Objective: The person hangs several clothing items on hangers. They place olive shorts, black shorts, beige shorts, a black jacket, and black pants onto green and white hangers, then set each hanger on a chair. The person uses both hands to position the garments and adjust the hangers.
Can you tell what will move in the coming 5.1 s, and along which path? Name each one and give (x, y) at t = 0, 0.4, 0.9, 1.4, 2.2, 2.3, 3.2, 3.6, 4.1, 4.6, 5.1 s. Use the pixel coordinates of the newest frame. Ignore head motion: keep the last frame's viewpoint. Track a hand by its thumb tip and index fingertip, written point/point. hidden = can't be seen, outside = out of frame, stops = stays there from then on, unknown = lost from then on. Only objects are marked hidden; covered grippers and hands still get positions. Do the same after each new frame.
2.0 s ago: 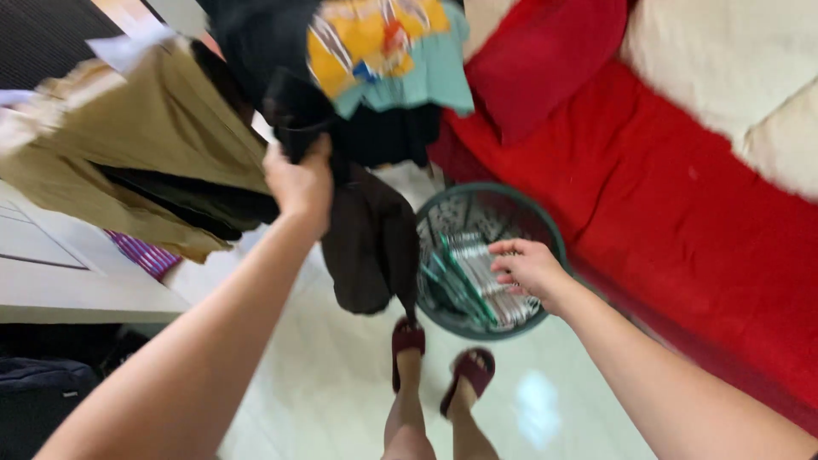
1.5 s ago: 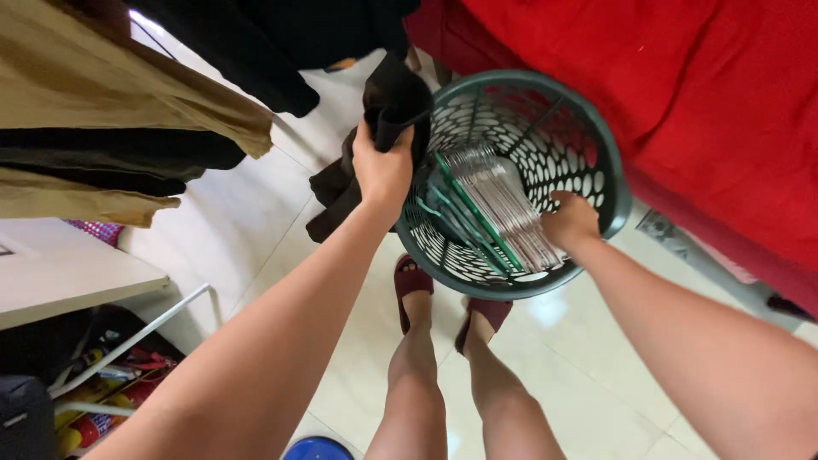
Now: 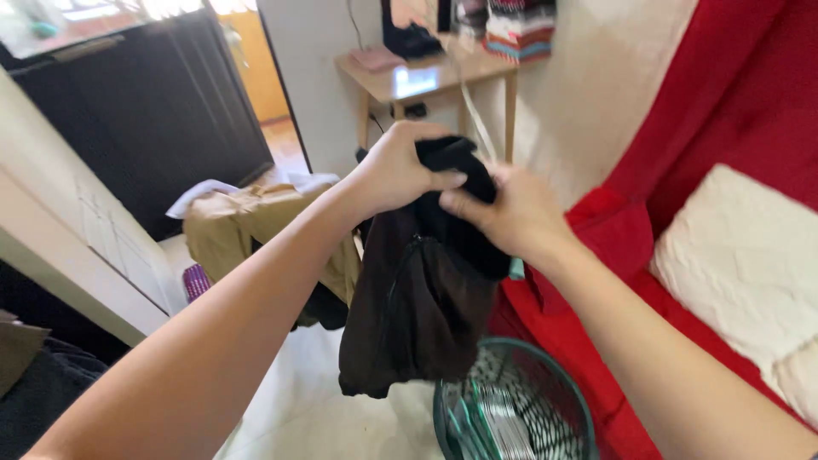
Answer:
dark brown zip jacket: (415, 281) (400, 271) (353, 269) (312, 267) (364, 280) (373, 281) (360, 222) (370, 224) (382, 206) (408, 203) (384, 213)
white wire hanger: (478, 125) (475, 112) (513, 37) (388, 149) (434, 85) (467, 83) (360, 105) (382, 87) (406, 25) (437, 38) (430, 56)
left hand: (463, 185)/(464, 152) (323, 152)/(360, 163) (314, 164)/(344, 127) (313, 171)/(334, 150) (365, 54)/(383, 94) (379, 65)/(390, 89) (336, 90)/(322, 98) (370, 77)/(370, 87) (305, 124)/(287, 53) (242, 140)/(237, 98) (259, 116)/(263, 108)
right hand: (456, 192)/(473, 170) (476, 148)/(481, 153) (732, 10)/outside (478, 114)/(452, 97) (425, 175)/(421, 188) (431, 202)/(437, 210) (515, 107)/(473, 95) (388, 112)/(403, 109) (395, 29)/(390, 25) (440, 15)/(450, 41) (422, 35)/(428, 57)

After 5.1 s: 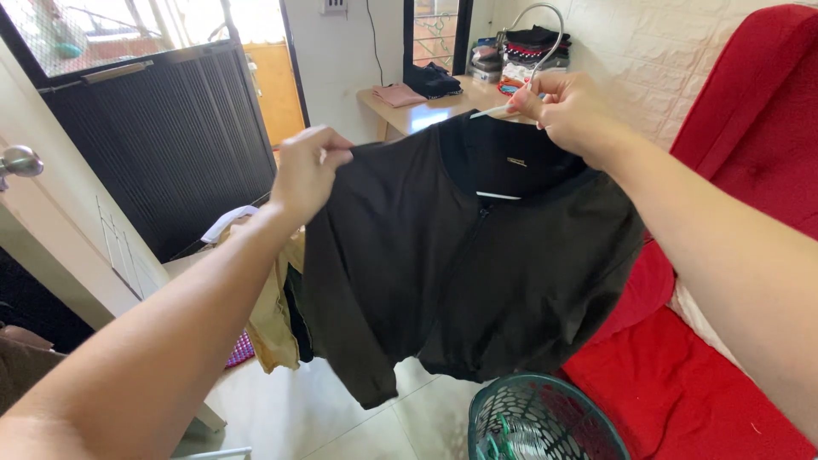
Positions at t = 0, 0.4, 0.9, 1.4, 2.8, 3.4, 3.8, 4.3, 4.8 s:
dark brown zip jacket: (460, 256) (443, 264) (421, 271) (386, 264) (330, 278) (297, 237) (290, 241) (273, 184) (298, 183)
white wire hanger: (518, 112) (482, 122) (437, 123) (401, 111) (363, 159) (287, 111) (279, 174) (250, 98) (300, 120)
left hand: (342, 156)/(347, 148) (303, 154)/(318, 153) (356, 154)/(359, 165) (316, 139)/(321, 143) (281, 170)/(289, 172) (221, 162)/(217, 150) (196, 200)/(191, 191) (175, 134)/(169, 140) (253, 143)/(251, 144)
right hand: (513, 93)/(515, 113) (485, 113)/(486, 125) (488, 208)/(477, 173) (483, 183)/(497, 116) (444, 193)/(435, 166) (381, 161)/(386, 153) (388, 221)/(381, 215) (360, 154)/(353, 148) (369, 148)/(369, 145)

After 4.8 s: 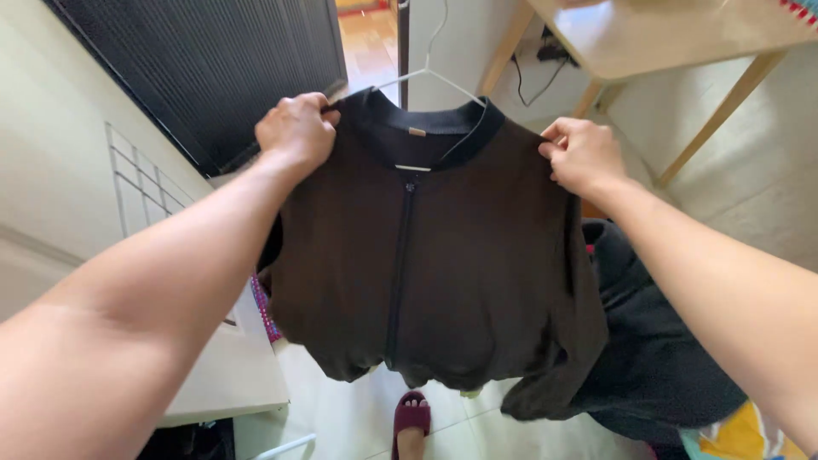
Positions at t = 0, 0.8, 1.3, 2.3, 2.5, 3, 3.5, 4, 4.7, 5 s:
dark brown zip jacket: (422, 256) (415, 309) (369, 304) stops
white wire hanger: (424, 77) (417, 234) (417, 234) hidden hidden hidden hidden hidden hidden hidden
black pants: (652, 339) (652, 339) (652, 339) (693, 375) (688, 368) (631, 346) (621, 352) (668, 362) outside outside
left hand: (333, 118)/(329, 115) (404, 255)/(395, 246) (528, 269)/(532, 265) (696, 252)/(719, 263) (718, 367)/(725, 367) (643, 255)/(612, 266) (637, 289)/(627, 256) (676, 350)/(668, 328) outside outside
right hand: (543, 153)/(542, 144) (449, 264)/(455, 253) (591, 313)/(574, 298) (790, 393)/(777, 366) outside/(787, 342) (674, 402)/(671, 356) (761, 431)/(755, 427) (796, 328)/(787, 317) outside outside

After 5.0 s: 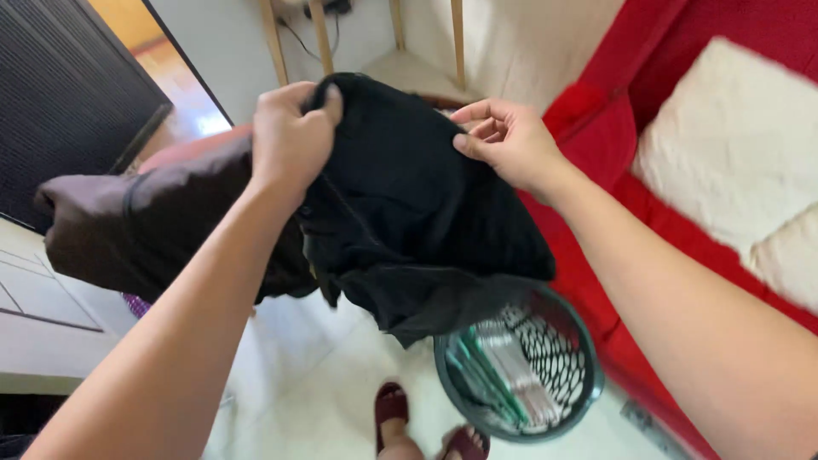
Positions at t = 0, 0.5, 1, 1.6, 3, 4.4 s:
black pants: (415, 217) (413, 297) (423, 316) (413, 311) (249, 364) (193, 333)
green plastic hanger: (488, 371) (488, 371) (480, 346) (489, 333) (440, 161) (371, 168)
left hand: (336, 95)/(341, 114) (413, 245)/(414, 237) (436, 271)/(433, 272) (418, 271)/(416, 276) (127, 193)/(138, 205) (51, 104)/(91, 134)
right hand: (454, 148)/(460, 128) (477, 357)/(469, 344) (498, 404)/(491, 388) (511, 375)/(518, 354) (598, 148)/(597, 168) (542, 191)/(529, 205)

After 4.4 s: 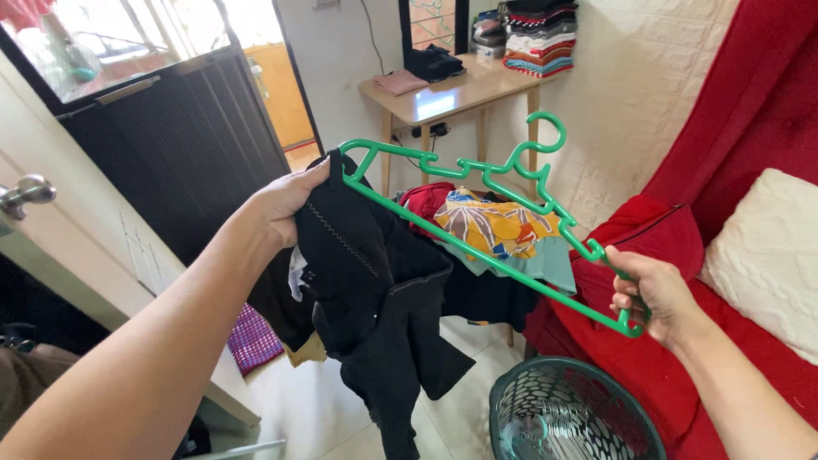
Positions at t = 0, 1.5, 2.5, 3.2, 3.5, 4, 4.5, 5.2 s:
black pants: (377, 294) (369, 263) (393, 300) (402, 274) (417, 276) (407, 278) (370, 300) (318, 258)
green plastic hanger: (498, 211) (438, 113) (357, 139) (338, 116) (345, 114) (337, 104) (284, 167) (237, 87)
left hand: (336, 158)/(342, 176) (311, 59)/(313, 84) (196, 129)/(206, 146) (158, 129)/(181, 148) (182, 133)/(193, 147) (189, 115)/(195, 136) (162, 221)/(125, 189) (121, 161)/(84, 120)
right hand: (616, 251)/(604, 263) (482, 258)/(480, 253) (503, 231)/(517, 225) (529, 196)/(514, 182) (538, 192)/(532, 176) (516, 155)/(533, 148) (431, 192)/(440, 159) (366, 108)/(367, 86)

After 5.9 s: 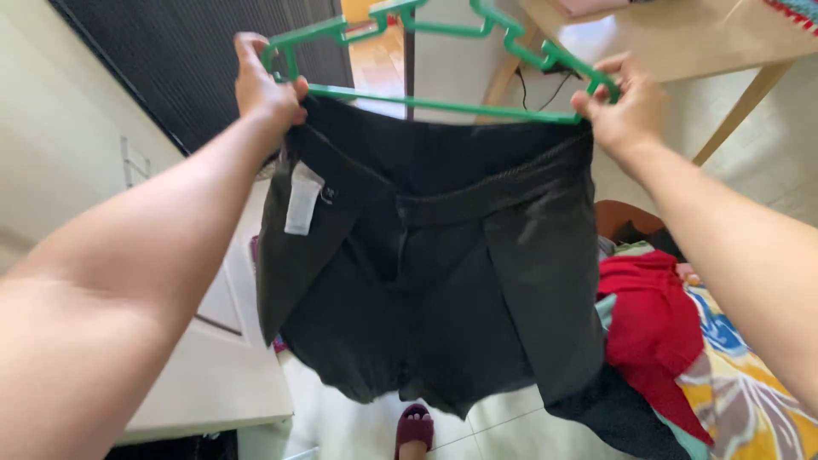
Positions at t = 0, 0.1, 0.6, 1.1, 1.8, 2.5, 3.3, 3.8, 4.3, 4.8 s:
black pants: (428, 262) (432, 274) (443, 355) (323, 258) stops
green plastic hanger: (441, 51) (437, 76) (427, 205) (426, 240) (426, 240) hidden hidden hidden hidden hidden
left hand: (292, 92)/(265, 50) (310, 112)/(287, 76) (365, 205)/(344, 166) (431, 235)/(437, 221) (646, 414)/(661, 400) outside outside outside (656, 335)/(628, 310) (604, 311)/(599, 304)
right hand: (578, 100)/(594, 75) (557, 122)/(570, 102) (503, 223)/(516, 196) (529, 248)/(520, 230) outside outside outside outside outside outside/(782, 431)

